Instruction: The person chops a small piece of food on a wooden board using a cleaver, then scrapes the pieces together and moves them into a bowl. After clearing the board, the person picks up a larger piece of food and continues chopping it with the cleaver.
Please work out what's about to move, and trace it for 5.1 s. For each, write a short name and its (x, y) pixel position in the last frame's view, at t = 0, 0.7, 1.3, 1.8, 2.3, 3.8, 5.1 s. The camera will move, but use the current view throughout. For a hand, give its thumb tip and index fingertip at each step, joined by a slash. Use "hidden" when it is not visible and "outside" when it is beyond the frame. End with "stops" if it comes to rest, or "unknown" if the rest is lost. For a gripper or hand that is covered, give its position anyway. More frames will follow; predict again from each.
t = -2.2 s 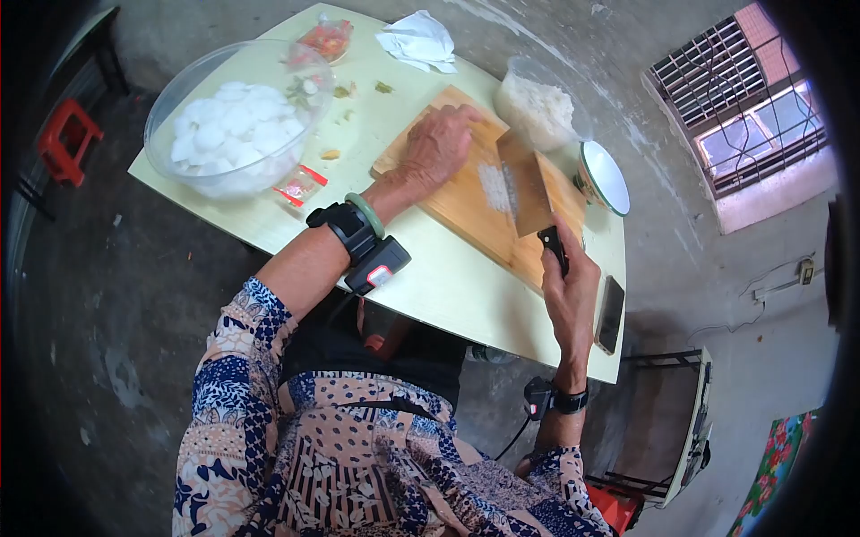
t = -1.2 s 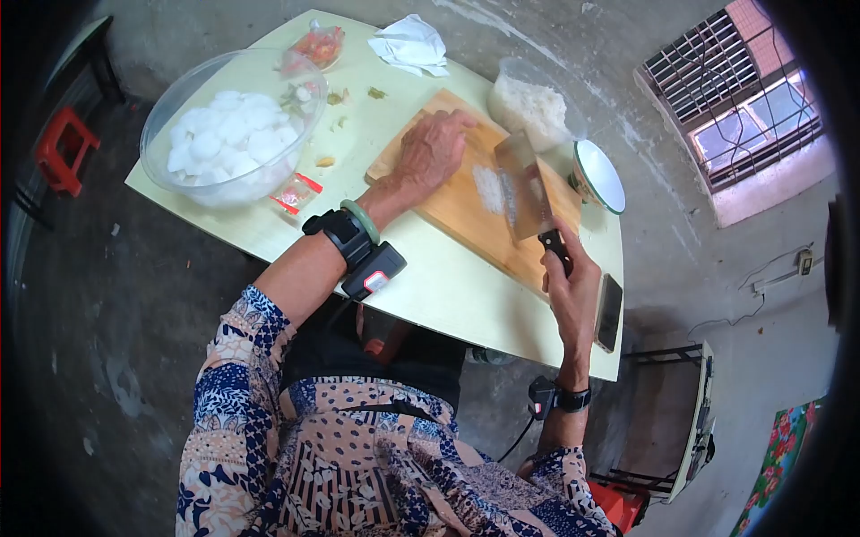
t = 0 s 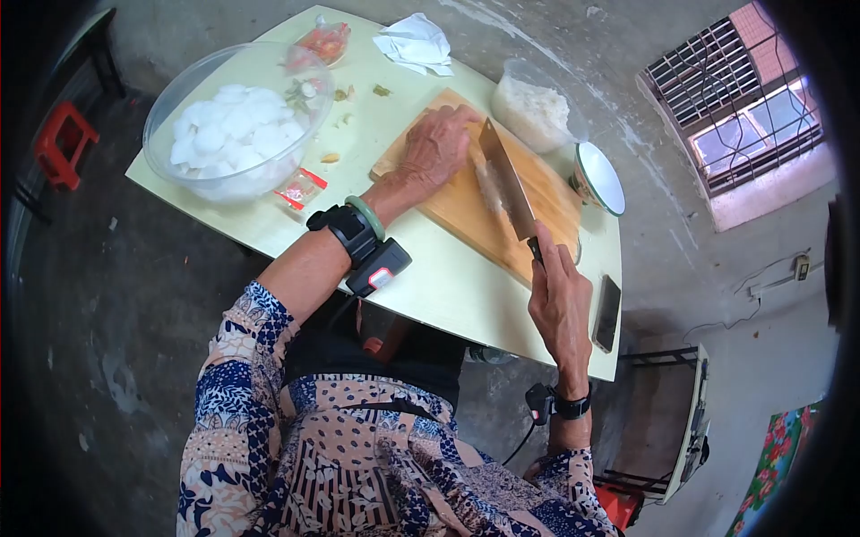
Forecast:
left hand: (459, 131)/(471, 115) (446, 113)/(456, 87) (451, 118)/(462, 96) (453, 121)/(465, 101) stops

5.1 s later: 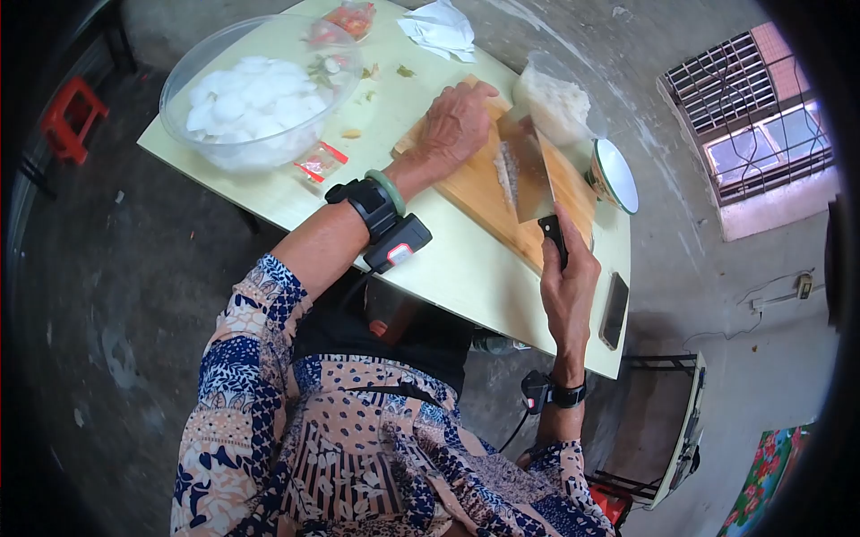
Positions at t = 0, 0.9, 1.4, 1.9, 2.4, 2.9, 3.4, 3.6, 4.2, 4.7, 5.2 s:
steel cleaver with black handle: (529, 176) (536, 179) (543, 180) (540, 180) (536, 181) (536, 181) (539, 180) (551, 180) (533, 181) stops
left hand: (477, 110)/(489, 90) (479, 113)/(491, 93) (478, 113)/(490, 94) (478, 113)/(490, 94) (479, 114)/(491, 93) (482, 111)/(489, 96) (490, 117)/(498, 102) (485, 111)/(493, 97) (487, 116)/(493, 104) (503, 121)/(505, 107) (482, 80)/(485, 59)
right hand: (553, 243)/(558, 208) (562, 245)/(568, 210) (566, 245)/(574, 210) (564, 245)/(570, 211) (555, 242)/(561, 208) (554, 241)/(561, 208) (557, 246)/(564, 214) (566, 244)/(577, 209) (551, 244)/(560, 207) stops

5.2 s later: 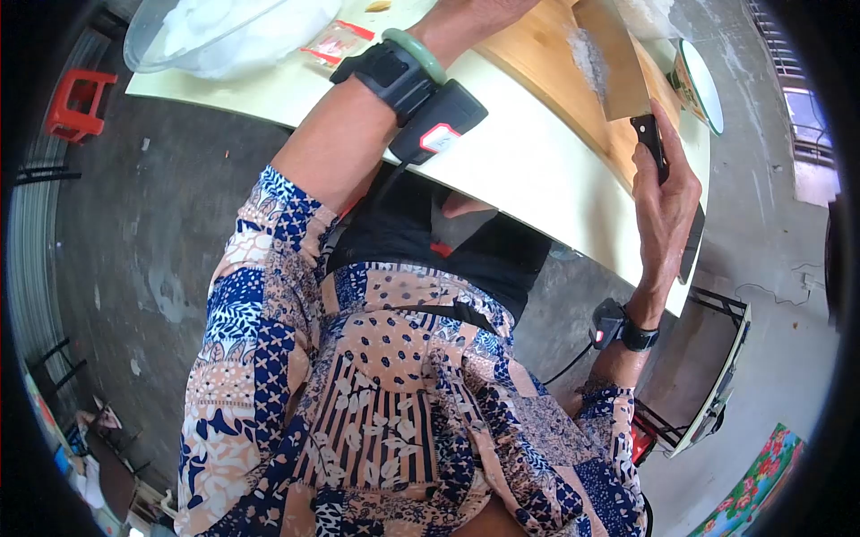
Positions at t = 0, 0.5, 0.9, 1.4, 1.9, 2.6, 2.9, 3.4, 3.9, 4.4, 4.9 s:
steel cleaver with black handle: (619, 64) (624, 62) (634, 55) (622, 63) (636, 58) (624, 59) (634, 57) (647, 60) (643, 60) (650, 64) (656, 108)
right hand: (646, 151)/(653, 108) (648, 154)/(657, 109) (650, 153)/(666, 105) (644, 151)/(650, 112) (650, 151)/(663, 107) (640, 156)/(651, 109) (650, 152)/(663, 109) (660, 154)/(674, 116) (659, 154)/(673, 113) (665, 155)/(679, 116) (671, 184)/(683, 154)

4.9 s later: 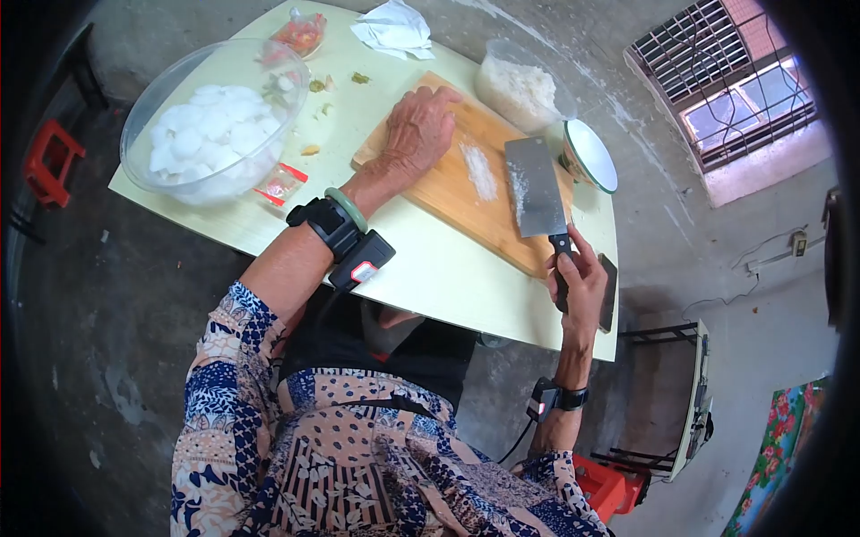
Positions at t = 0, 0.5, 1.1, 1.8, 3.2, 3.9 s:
steel cleaver with black handle: (537, 196) (515, 180) (493, 170) (509, 161) (534, 211) (513, 181)
left hand: (442, 115)/(451, 98) (439, 113)/(450, 94) (443, 114)/(453, 95) (442, 112)/(450, 93) (476, 191)/(487, 158) (469, 157)/(482, 142)
right hand: (560, 255)/(569, 226) (533, 247)/(543, 214) (526, 240)/(530, 201) (535, 233)/(541, 197) (552, 270)/(558, 243) (540, 254)/(547, 210)

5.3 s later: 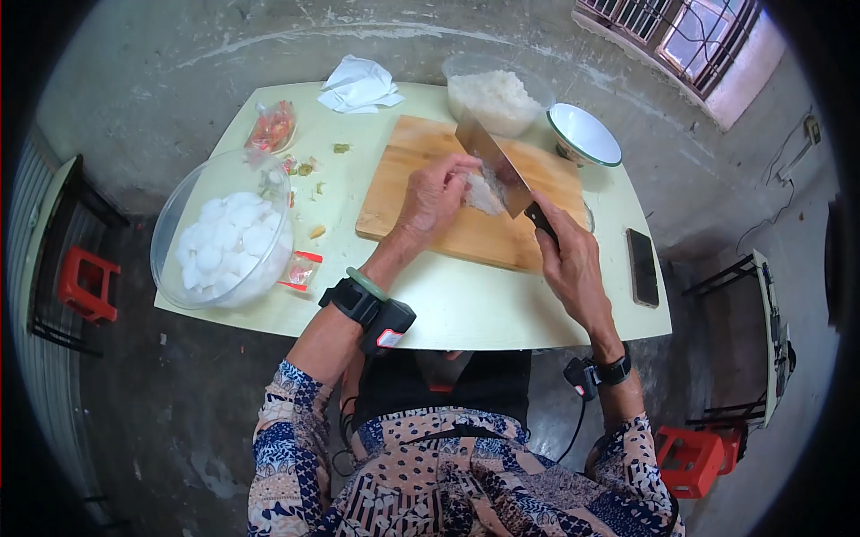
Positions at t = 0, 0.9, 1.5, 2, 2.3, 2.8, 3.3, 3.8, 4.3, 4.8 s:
steel cleaver with black handle: (500, 173) (501, 179) (488, 168) (485, 173) (483, 160) (492, 154) (492, 150) (478, 149) (476, 148) (482, 153)
left hand: (464, 180)/(474, 168) (461, 197)/(470, 186) (443, 185)/(461, 172) (436, 180)/(450, 169) (439, 185)/(447, 174) (440, 180)/(445, 171) (470, 200)/(468, 169) (447, 167)/(454, 158) (459, 168)/(470, 156) (463, 164)/(477, 148)
right hand: (540, 235)/(534, 193) (545, 233)/(539, 191) (534, 219)/(522, 179) (528, 218)/(518, 177) (525, 211)/(513, 167) (534, 208)/(519, 165) (541, 194)/(524, 154) (542, 198)/(516, 152) (539, 197)/(516, 152) (553, 201)/(523, 158)

